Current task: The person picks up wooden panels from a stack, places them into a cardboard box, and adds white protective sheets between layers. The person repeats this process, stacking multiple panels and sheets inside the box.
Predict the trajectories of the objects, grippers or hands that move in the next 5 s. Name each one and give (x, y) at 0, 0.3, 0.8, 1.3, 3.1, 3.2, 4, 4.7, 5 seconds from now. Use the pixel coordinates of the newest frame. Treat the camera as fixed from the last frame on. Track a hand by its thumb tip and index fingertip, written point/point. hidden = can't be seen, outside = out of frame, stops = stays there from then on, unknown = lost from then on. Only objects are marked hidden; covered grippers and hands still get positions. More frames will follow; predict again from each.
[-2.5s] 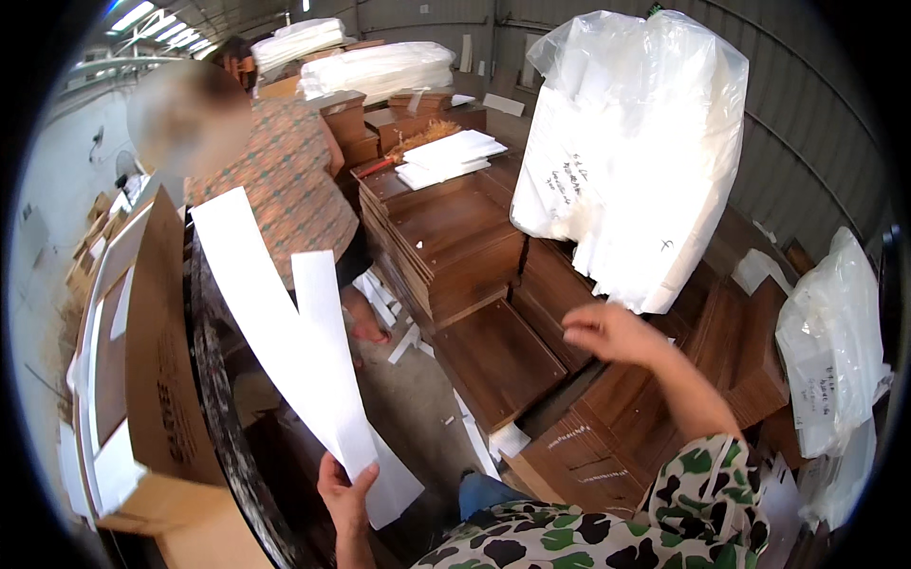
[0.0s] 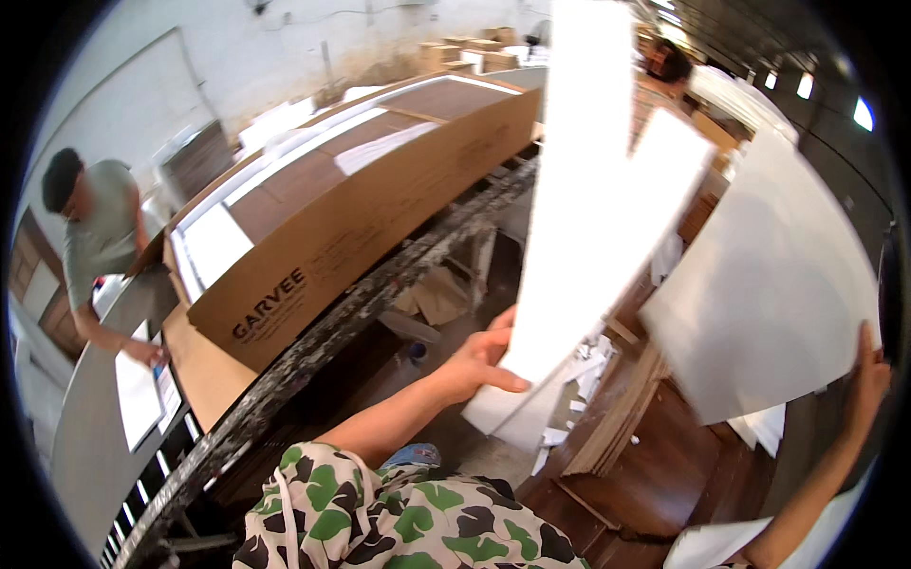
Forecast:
long white foam strips: (584, 235) (553, 198) (287, 155) (172, 427) hidden hidden hidden hidden hidden
wide white foam sheet: (769, 284) (616, 256) (360, 110) (216, 257) (176, 256) stops
framed brown wooden door panel: hidden hidden hidden hidden hidden hidden outside (234, 381) (276, 192)
framed brown wooden door panel: hidden hidden hidden hidden hidden hidden outside (237, 378) (280, 201)
left hand: (523, 391)/(543, 342) (492, 312)/(495, 274) (298, 178)/(299, 172) (178, 435)/(183, 431) outside outside outside outside (186, 261)/(188, 262)
right hand: (862, 333)/(875, 305) (727, 206)/(722, 187) (424, 116)/(418, 114) (247, 222)/(253, 224) (205, 177)/(215, 179) (194, 179)/(202, 182) outside (228, 229)/(233, 245) (340, 117)/(352, 128)

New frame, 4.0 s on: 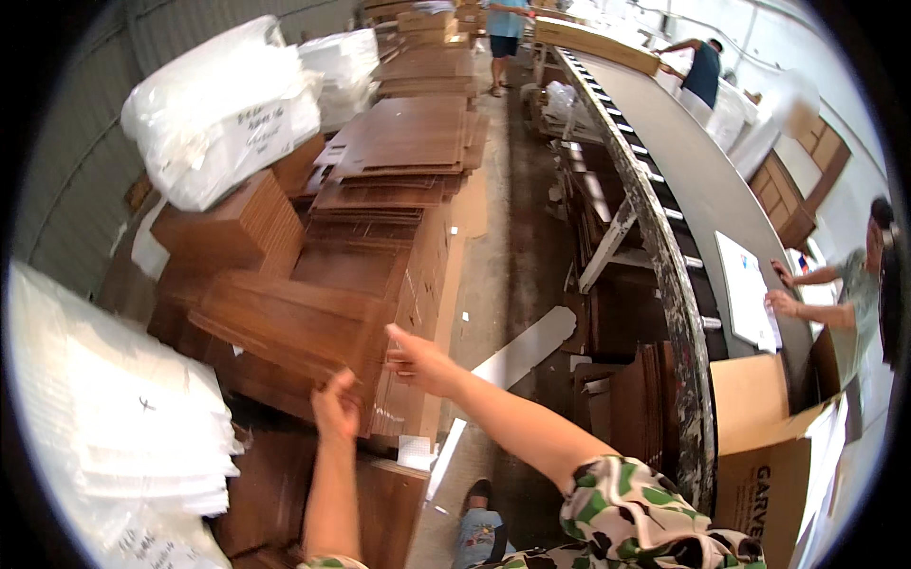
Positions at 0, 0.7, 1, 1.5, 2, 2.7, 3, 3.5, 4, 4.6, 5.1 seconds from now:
framed brown wooden door panel: (292, 324) (730, 499) hidden (797, 550) (800, 546) outside outside outside outside outside hidden
framed brown wooden door panel: (292, 336) (735, 516) outside (788, 553) (791, 549) hidden hidden (801, 545) (802, 535) (807, 519) (807, 519)
left hand: (347, 372)/(338, 362) (625, 356)/(626, 343) (816, 495)/(813, 489) (814, 476)/(810, 476) (824, 459)/(822, 454) (781, 502)/(781, 491) (788, 527)/(795, 513) (800, 506)/(810, 506) (806, 490)/(813, 490) (777, 546)/(792, 532) (783, 552)/(796, 536)

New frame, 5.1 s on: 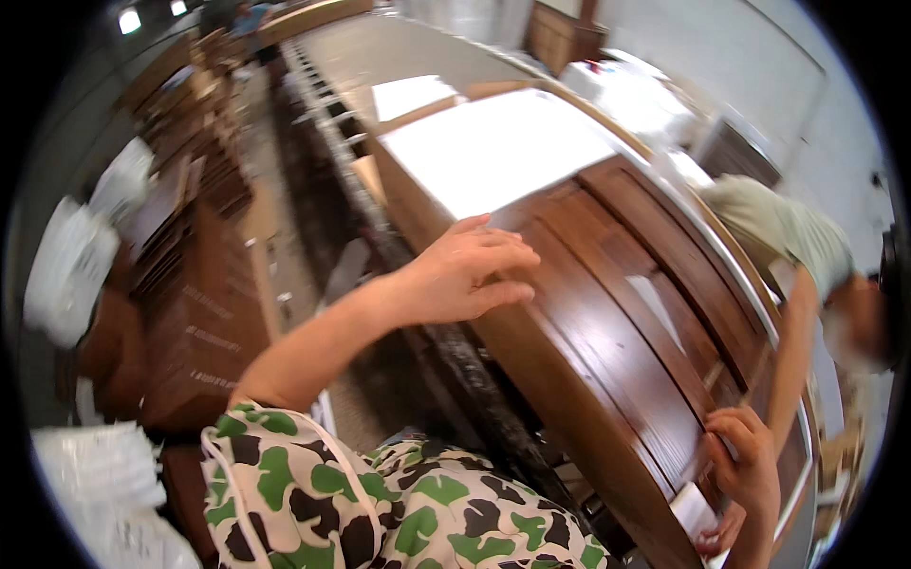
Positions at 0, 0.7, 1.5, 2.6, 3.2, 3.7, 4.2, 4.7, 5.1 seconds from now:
wide flat brown wooden panel: hidden (159, 201) (159, 201) (162, 206) (166, 180) (221, 142) (304, 97) (492, 123) (513, 124)
wide flat brown wooden panel: hidden hidden (156, 199) (159, 195) (163, 170) (209, 131) (270, 77) (436, 86) (467, 81)
left hand: (514, 292)/(527, 260) (259, 296)/(265, 297) (173, 256)/(180, 257) (158, 242)/(166, 258) (139, 229)/(142, 242) (173, 196)/(179, 206) (259, 108)/(268, 118) (455, 80)/(444, 98) (477, 93)/(458, 96)
right hand: (712, 440)/(717, 431) (359, 292)/(361, 292) (285, 228)/(287, 228) (172, 172)/(181, 170) (194, 150)/(207, 148) (260, 123)/(290, 122) (402, 109)/(438, 137) (636, 221)/(641, 268) (634, 219)/(634, 254)

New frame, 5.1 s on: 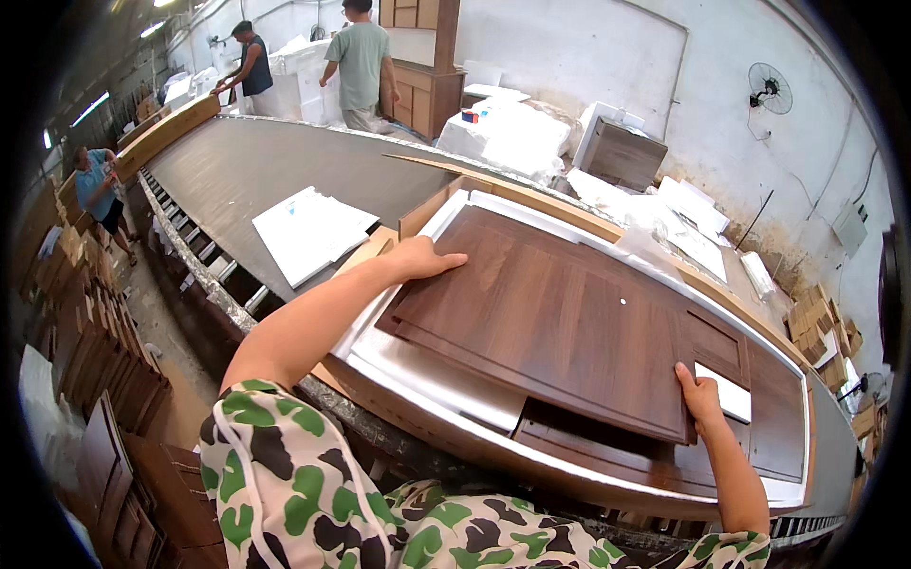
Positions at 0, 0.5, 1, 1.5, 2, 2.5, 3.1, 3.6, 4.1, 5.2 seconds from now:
wide flat brown wooden panel: (548, 316) (537, 312) (553, 318) (600, 345) (658, 367) (686, 394) (677, 394) (679, 365) stops
wide flat brown wooden panel: (545, 324) (539, 312) (560, 324) (521, 285) stops
white foam sheet with instruction manuals: (310, 232) (310, 232) (310, 232) (310, 232) (310, 232) (310, 232) (310, 232) (310, 232) (310, 232) (266, 212)
left hand: (462, 264)/(423, 264) (423, 262)/(394, 265) (440, 283)/(422, 272) (470, 279)/(449, 291) (558, 286)/(542, 301) (624, 342)/(602, 350) (615, 359)/(595, 369) (582, 341)/(557, 333) (211, 247)/(210, 254) (259, 225)/(230, 231)
right hand: (679, 365)/(683, 392) (673, 359)/(681, 398) (673, 373)/(675, 397) (689, 356)/(686, 379) (731, 385)/(727, 403) (746, 432)/(750, 438) (747, 431)/(753, 430) (666, 406)/(665, 386) (465, 360)/(457, 330) (359, 262)/(370, 237)

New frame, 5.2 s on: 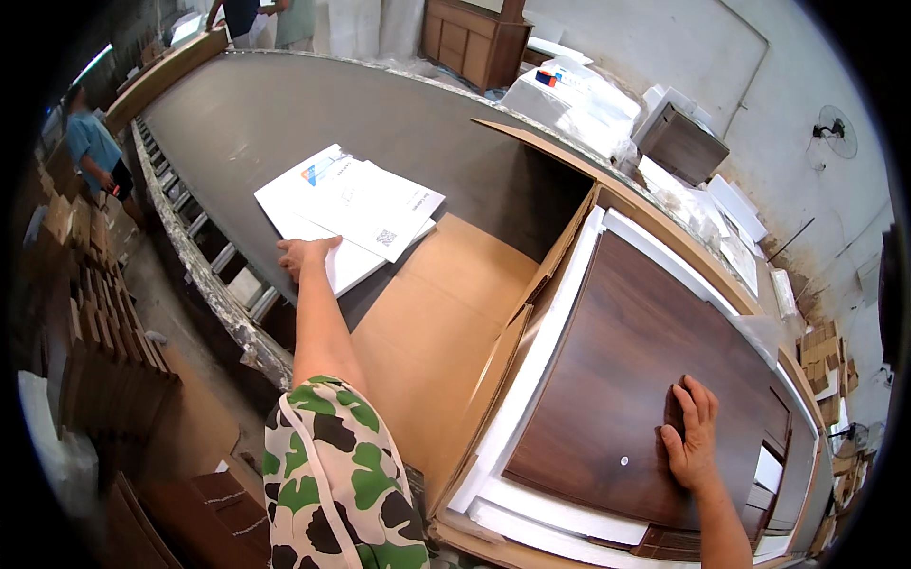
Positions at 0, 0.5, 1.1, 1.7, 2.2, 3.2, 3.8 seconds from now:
white foam sheet with instruction manuals: (349, 213) (288, 208) (659, 342) (762, 419) (731, 442) (729, 458) (745, 467)
left hand: (340, 238)/(281, 245) (280, 224)/(274, 229) (568, 392)/(526, 331) (742, 484)/(739, 471) (727, 498)/(736, 489) (726, 507)/(744, 467) (717, 529)/(736, 489)
right hand: (666, 429)/(679, 390) (668, 415)/(679, 379) (766, 370)/(750, 306) (803, 484)/(801, 474) (785, 491)/(784, 481) (767, 484)/(778, 466) (766, 454)/(774, 430)

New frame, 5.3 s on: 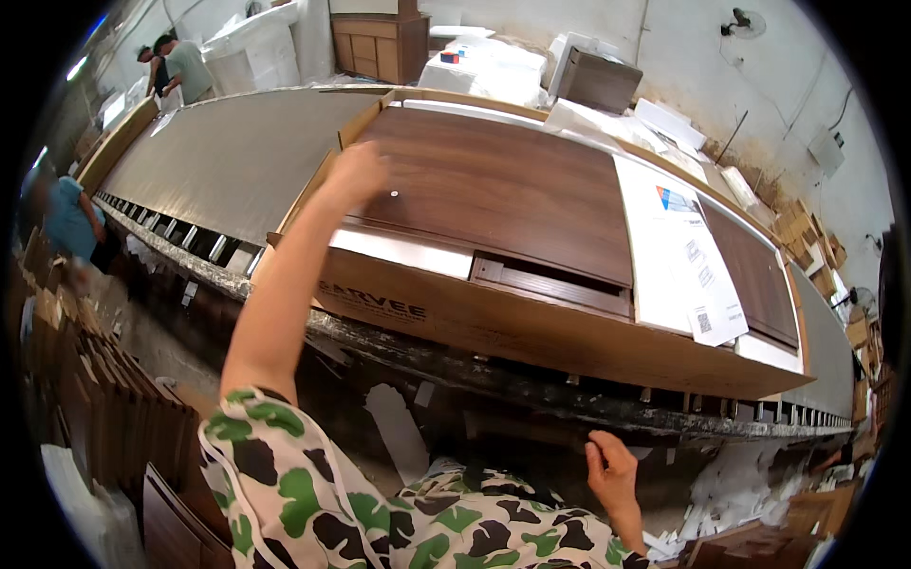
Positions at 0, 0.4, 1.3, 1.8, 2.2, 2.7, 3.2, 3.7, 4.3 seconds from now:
left hand: (391, 165)/(383, 163) (356, 177)/(338, 171) (364, 192)/(358, 193) (502, 179)/(511, 163) (660, 502)/(668, 494) (645, 529)/(651, 524) (629, 536)/(628, 537) (609, 515)/(609, 516) (480, 553)/(480, 556)
right hand: (589, 448)/(594, 439) (583, 467)/(586, 461) (548, 444)/(552, 441) (563, 506)/(565, 507) (541, 543)/(540, 546) outside (507, 560)/(503, 560) (484, 532)/(479, 526) (371, 454)/(369, 447)

